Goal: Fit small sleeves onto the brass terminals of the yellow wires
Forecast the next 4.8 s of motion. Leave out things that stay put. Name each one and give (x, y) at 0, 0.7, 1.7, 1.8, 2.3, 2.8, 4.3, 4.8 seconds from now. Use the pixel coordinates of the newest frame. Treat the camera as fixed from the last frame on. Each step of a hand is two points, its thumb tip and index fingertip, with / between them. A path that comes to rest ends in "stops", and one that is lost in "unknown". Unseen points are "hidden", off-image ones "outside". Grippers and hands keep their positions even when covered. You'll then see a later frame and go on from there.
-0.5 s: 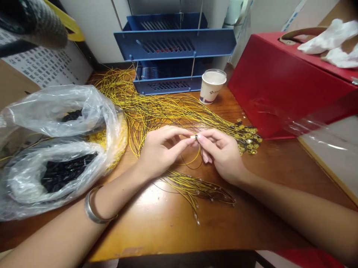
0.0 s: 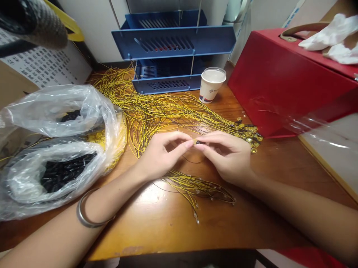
yellow wire with brass terminal and black sleeve: (196, 141) (193, 143) (193, 147) stops
left hand: (195, 143)/(194, 147) (193, 142)/(191, 155) (193, 148)/(191, 169) (194, 149)/(191, 171) (196, 157)/(190, 173) (196, 157)/(190, 174) (194, 155)/(186, 167) (193, 155)/(186, 166)
right hand: (197, 147)/(195, 144) (195, 148)/(190, 141) (197, 152)/(187, 145) (197, 154)/(187, 146) (199, 153)/(190, 149) stops

